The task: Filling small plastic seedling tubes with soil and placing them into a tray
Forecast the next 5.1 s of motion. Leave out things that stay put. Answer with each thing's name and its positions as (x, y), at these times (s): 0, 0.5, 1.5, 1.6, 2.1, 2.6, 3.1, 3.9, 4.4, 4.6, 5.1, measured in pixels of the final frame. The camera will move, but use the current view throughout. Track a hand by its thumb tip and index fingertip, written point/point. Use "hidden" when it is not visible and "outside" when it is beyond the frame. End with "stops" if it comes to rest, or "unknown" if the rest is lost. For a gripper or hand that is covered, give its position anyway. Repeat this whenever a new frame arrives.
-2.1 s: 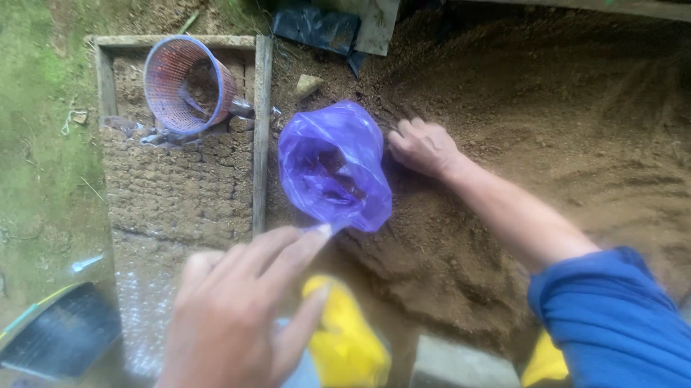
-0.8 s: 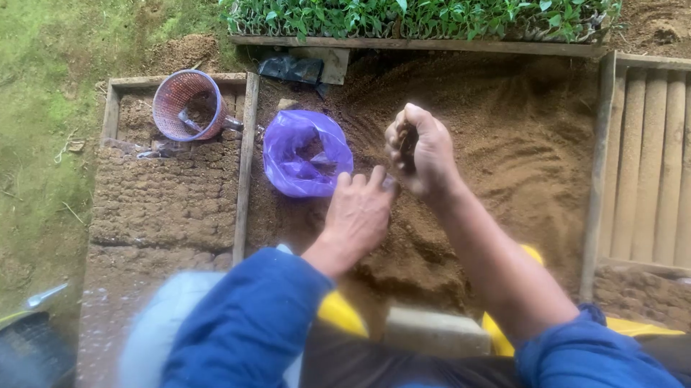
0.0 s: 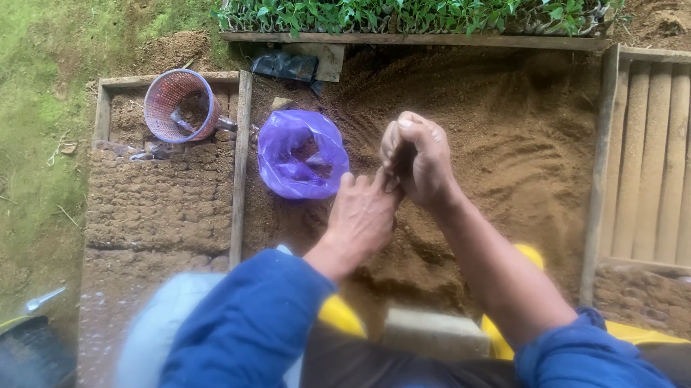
small clear plastic seedling tube: (393, 185) (391, 181) (386, 172) (386, 170) (381, 172) (375, 153) (373, 174) (374, 148) (361, 183) (358, 182) (372, 178)
left hand: (381, 206)/(393, 192) (381, 207)/(394, 193) (364, 197)/(381, 179) (364, 200)/(380, 183) (364, 195)/(383, 165) (386, 184)/(369, 141) (393, 185)/(387, 148) (384, 173)/(370, 141) (366, 202)/(367, 163) (360, 201)/(362, 164) (381, 201)/(380, 164)
right hand: (399, 122)/(397, 145) (405, 128)/(405, 152) (414, 155)/(387, 167) (403, 159)/(377, 169) (378, 177)/(368, 167) (375, 171)/(372, 152) (369, 180)/(356, 168) (447, 133)/(438, 115) (352, 197)/(349, 185) (339, 210)/(332, 199) (419, 115)/(408, 132)

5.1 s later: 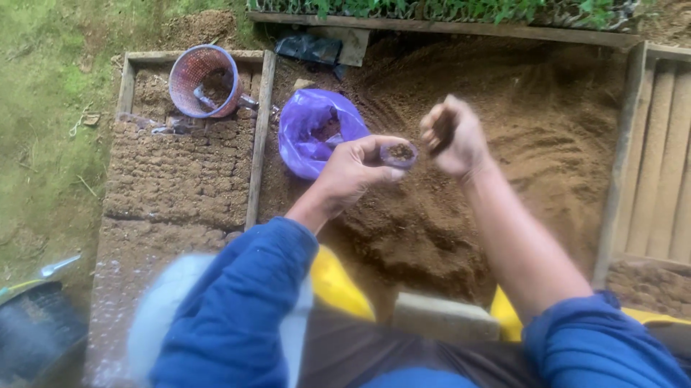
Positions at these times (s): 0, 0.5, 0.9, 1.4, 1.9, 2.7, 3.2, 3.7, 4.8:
small clear plastic seedling tube: (398, 154) (414, 167) (414, 167) (407, 144) (387, 133) (387, 143) (385, 147) stops
left hand: (406, 177)/(407, 141) (418, 189)/(425, 158) (419, 188)/(423, 162) (416, 168)/(413, 141) (404, 146)/(400, 120) (404, 143)/(403, 134) (407, 144)/(405, 139) (413, 149)/(409, 137) (424, 177)/(406, 108)
right hand: (446, 97)/(434, 114) (449, 77)/(445, 101) (431, 95)/(417, 120) (432, 98)/(393, 108) (397, 146)/(379, 116) (390, 163)/(377, 122) (387, 161)/(376, 127) (385, 171)/(373, 129) (410, 168)/(395, 127)

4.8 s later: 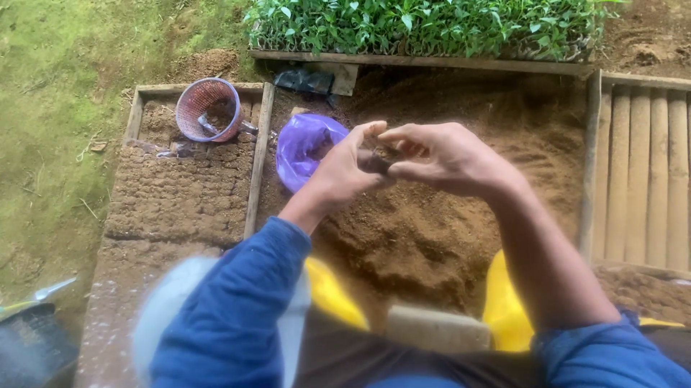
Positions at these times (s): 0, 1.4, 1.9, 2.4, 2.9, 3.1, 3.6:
small clear plastic seedling tube: (375, 162) hidden outside outside outside stops
left hand: (409, 182)/(391, 124) (412, 183)/(417, 144) (400, 177)/(412, 166) (431, 174)/(435, 175) (376, 195)/(388, 178) (378, 210)/(391, 181) (435, 205)/(433, 184)

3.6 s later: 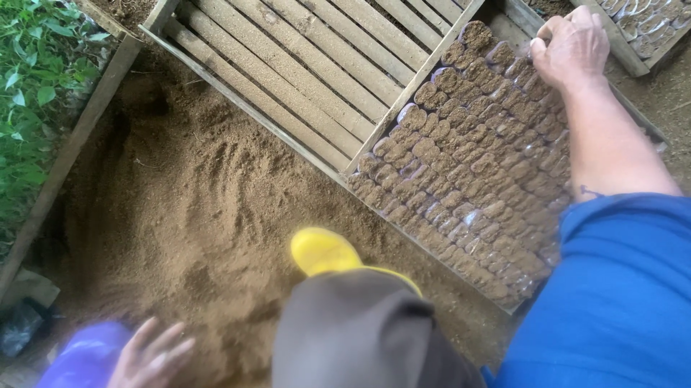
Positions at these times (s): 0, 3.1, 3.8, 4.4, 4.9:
left hand: (159, 365)/(155, 324) (109, 373)/(114, 356) outside outside outside

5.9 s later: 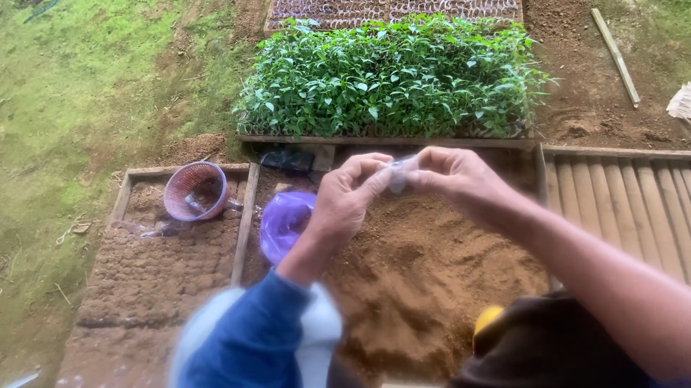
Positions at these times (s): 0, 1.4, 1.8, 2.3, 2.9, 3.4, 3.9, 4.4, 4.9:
small clear plastic seedling tube: (399, 175) (400, 183) (383, 183) (390, 173) (394, 176) (395, 175) (393, 176) (393, 176) (356, 185)
left hand: (393, 172)/(394, 172) (401, 186)/(395, 178) (381, 168)/(383, 183) (393, 167)/(396, 175) (403, 177)/(399, 184) (378, 175)/(383, 175) (373, 185)/(386, 170) (377, 185)/(386, 167) (354, 200)/(356, 177)
right hand: (397, 181)/(392, 181) (398, 192)/(404, 188) (420, 182)/(409, 155) (400, 187)/(404, 188) (400, 172)/(399, 186) (407, 166)/(410, 176) (409, 168)/(410, 173) (410, 163)/(412, 163) (383, 242)/(382, 226)

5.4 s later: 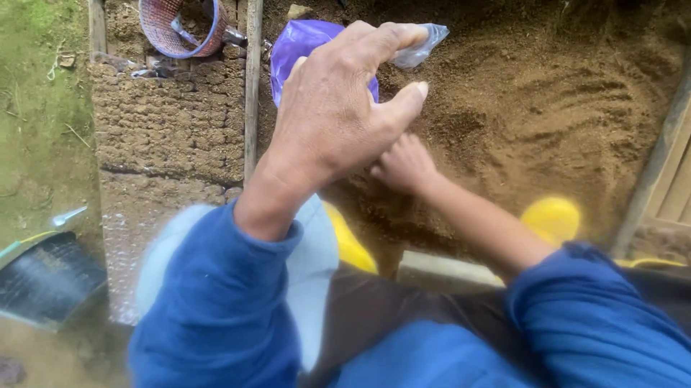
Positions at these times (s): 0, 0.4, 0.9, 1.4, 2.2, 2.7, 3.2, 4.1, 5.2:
small clear plastic seedling tube: (421, 44) (410, 72) (420, 109) (441, 124) (421, 107) (435, 76) (434, 75) (435, 64) (444, 94)
left hand: (417, 89)/(424, 35) (406, 114)/(414, 66) (409, 143)/(426, 114) (421, 156)/(437, 132) (413, 132)/(424, 97) (395, 98)/(423, 47) (450, 108)/(450, 56) (452, 93)/(456, 54) (462, 123)/(462, 84)
right hand: (371, 164)/(379, 149) (393, 174)/(395, 173) outside/(478, 20) (484, 12)/(461, 64) (466, 90)/(443, 27) (427, 106)/(421, 91) (428, 111)/(426, 84) (503, 51)/(482, 20) (559, 2)/(540, 31)

